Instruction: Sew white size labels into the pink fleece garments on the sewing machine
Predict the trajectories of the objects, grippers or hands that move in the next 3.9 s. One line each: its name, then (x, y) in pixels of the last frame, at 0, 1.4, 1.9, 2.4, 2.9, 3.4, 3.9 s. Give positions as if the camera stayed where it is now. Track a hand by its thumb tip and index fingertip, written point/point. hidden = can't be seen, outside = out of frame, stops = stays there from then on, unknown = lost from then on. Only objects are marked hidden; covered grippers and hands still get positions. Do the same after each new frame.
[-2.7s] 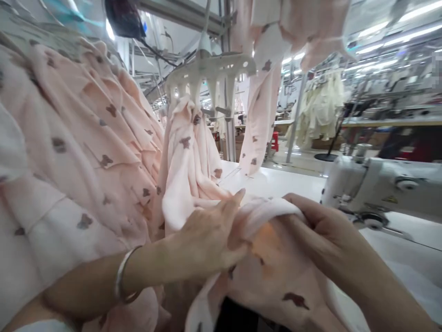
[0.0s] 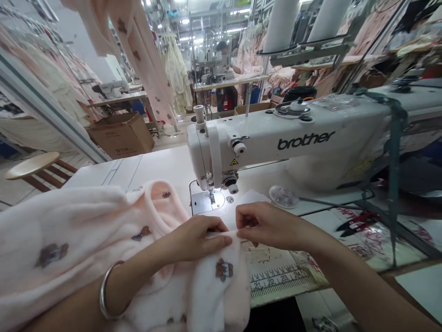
pink fleece garment with bear print: (124, 242) (122, 229) (120, 230) (119, 233) (117, 232) (116, 234) (117, 228)
left hand: (230, 238)/(228, 240) (207, 201)/(208, 202) (206, 198)/(204, 200) (204, 197)/(202, 204) (206, 195)/(203, 201) (205, 197)/(204, 198) unknown

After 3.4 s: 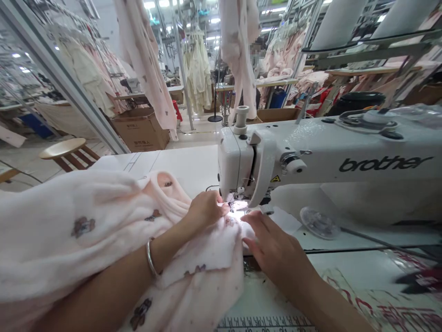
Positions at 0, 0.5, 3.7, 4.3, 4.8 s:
pink fleece garment with bear print: hidden hidden hidden outside (90, 286)
right hand: (253, 231)/(242, 224) (251, 241)/(239, 245) (294, 234)/(294, 230) (279, 323)/(278, 324) (280, 299)/(275, 301)

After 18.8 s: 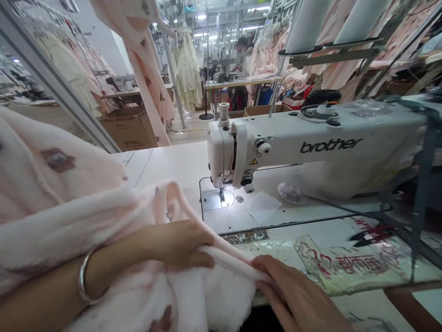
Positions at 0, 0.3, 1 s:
pink fleece garment with bear print: (114, 221) (117, 224) (125, 230)
left hand: (211, 263)/(203, 259) (204, 252)/(197, 245) (248, 251)/(238, 248)
right hand: (268, 282)/(254, 269) (261, 266)/(258, 271) (256, 248)/(259, 247)

